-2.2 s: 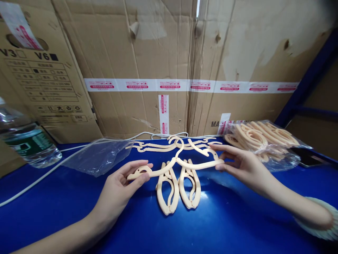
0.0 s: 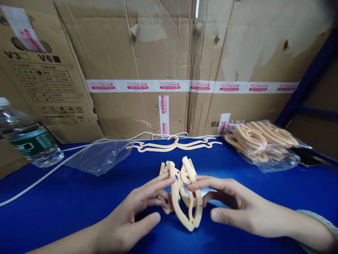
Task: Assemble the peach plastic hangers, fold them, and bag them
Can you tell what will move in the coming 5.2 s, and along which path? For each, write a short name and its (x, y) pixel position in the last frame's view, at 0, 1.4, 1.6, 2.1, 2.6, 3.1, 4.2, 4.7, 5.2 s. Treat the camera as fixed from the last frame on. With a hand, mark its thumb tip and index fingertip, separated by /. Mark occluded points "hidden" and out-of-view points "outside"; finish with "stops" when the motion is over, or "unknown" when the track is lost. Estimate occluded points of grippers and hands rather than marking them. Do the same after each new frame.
peach plastic folding hanger: (165, 185) (158, 176) (157, 176) (157, 178) (159, 177) (156, 178) stops
peach plastic folding hanger: (186, 182) (178, 179) (177, 177) stops
peach plastic folding hanger: (186, 196) (197, 176) (196, 175) stops
peach plastic folding hanger: (176, 147) (176, 147) (176, 147) (176, 147) (176, 147) (179, 147) (179, 136) (174, 154) (178, 156)
left hand: (158, 213)/(171, 181) (168, 230)/(182, 195) (168, 226)/(179, 190) (156, 197)/(167, 193) (157, 198)/(169, 188) (156, 195)/(166, 195) (143, 164)/(134, 149) (151, 174)/(152, 163) (152, 174)/(152, 164)
right hand: (212, 216)/(191, 190) (204, 198)/(189, 178) (202, 195)/(188, 177) (204, 192)/(194, 182) (210, 159)/(202, 147) (211, 156)/(204, 151) (218, 153)/(213, 152) (216, 169)/(205, 166) (232, 163)/(214, 161)

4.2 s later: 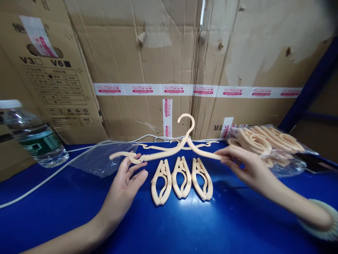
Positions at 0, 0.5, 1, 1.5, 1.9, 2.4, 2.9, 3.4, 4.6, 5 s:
peach plastic folding hanger: (161, 183) (161, 183) (161, 183) (161, 183) (161, 183) (161, 183) (161, 183) (161, 183) (161, 183) (164, 174)
peach plastic folding hanger: (186, 140) (180, 158) (184, 160) (184, 159) (191, 200) (183, 210) (191, 205) (193, 203) (219, 176) (218, 173)
left hand: (148, 167)/(138, 151) (156, 177)/(157, 165) (157, 177)/(156, 166) (156, 176)/(156, 166) (162, 181)/(160, 168) (166, 188)/(157, 184) (171, 215)/(179, 193) (170, 219)/(179, 189) (171, 227)/(186, 198) (171, 225)/(185, 196)
right hand: (223, 158)/(217, 156) (222, 173)/(210, 171) (238, 168)/(219, 165) (222, 172)/(216, 159) (220, 178)/(213, 165) (211, 219)/(197, 208) (213, 220)/(197, 199) (217, 225)/(199, 198) (227, 195)/(211, 168) (233, 221)/(208, 180)

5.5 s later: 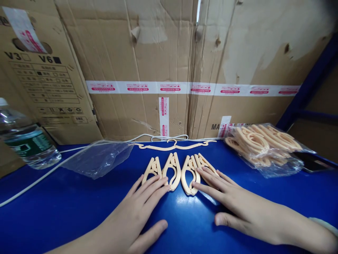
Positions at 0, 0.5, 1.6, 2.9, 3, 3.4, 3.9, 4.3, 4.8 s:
peach plastic folding hanger: (175, 147) (175, 147) (199, 132) (176, 162) (177, 162) (182, 212) (176, 218) (183, 209) (183, 203)
left hand: (164, 220)/(174, 189) (157, 205)/(171, 188) (144, 170)/(141, 162) (152, 180)/(151, 170) (152, 180)/(149, 168) (157, 185)/(148, 164) (161, 197)/(154, 204) (170, 236)/(180, 201) (166, 222)/(177, 190)
right hand: (213, 224)/(194, 185) (206, 152)/(200, 148) (226, 157)/(229, 158) (225, 175)/(214, 161) (220, 174)/(212, 163) (212, 180)/(212, 170) (213, 243)/(189, 215) (212, 230)/(192, 201) (211, 223)/(192, 196)

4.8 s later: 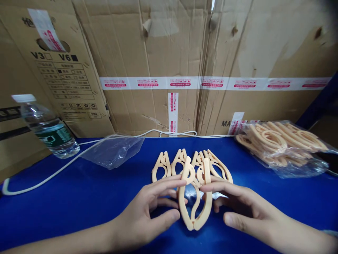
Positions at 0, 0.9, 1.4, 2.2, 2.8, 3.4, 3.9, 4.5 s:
peach plastic folding hanger: (162, 170) (162, 170) (162, 170) (161, 148) stops
peach plastic folding hanger: (180, 164) (180, 164) (182, 168) (176, 146) stops
peach plastic folding hanger: (219, 168) (219, 168) (220, 168) (205, 146) stops
peach plastic folding hanger: (195, 195) (242, 168) (238, 166) (220, 147) (224, 149) (224, 149) (219, 147) (233, 168)
clear plastic bag: (112, 152) (112, 152) (112, 152) (108, 152) (210, 209) (214, 223) (207, 209) (202, 205)
left hand: (178, 212)/(189, 183) (176, 221)/(190, 201) (182, 224)/(189, 187) (137, 155)/(138, 146) (190, 244)/(194, 237) (183, 230)/(195, 206) (180, 224)/(200, 233) (164, 220)/(192, 232)
right hand: (224, 217)/(203, 190) (237, 166)/(227, 152) (228, 203)/(212, 169) (212, 163)/(207, 155) (230, 147)/(221, 147) (207, 196)/(198, 168) (232, 149)/(213, 138) (252, 170)/(242, 169)

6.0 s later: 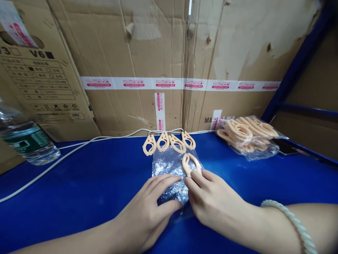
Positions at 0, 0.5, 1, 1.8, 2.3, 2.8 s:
peach plastic folding hanger: (189, 140) (189, 140) (201, 148) (192, 206) (167, 174) (164, 166)
clear plastic bag: (178, 180) (186, 186) (186, 184) (184, 181) (184, 177) (188, 188)
left hand: (166, 206)/(184, 206) (167, 204)/(183, 201) (166, 205)/(180, 198) (165, 204)/(182, 187) (165, 204)/(180, 182) (161, 202)/(181, 181)
right hand: (189, 190)/(193, 199) (196, 141)/(186, 138) (211, 149)/(201, 145) (212, 237)/(194, 230) (175, 203)/(170, 193) (186, 147)/(179, 149)

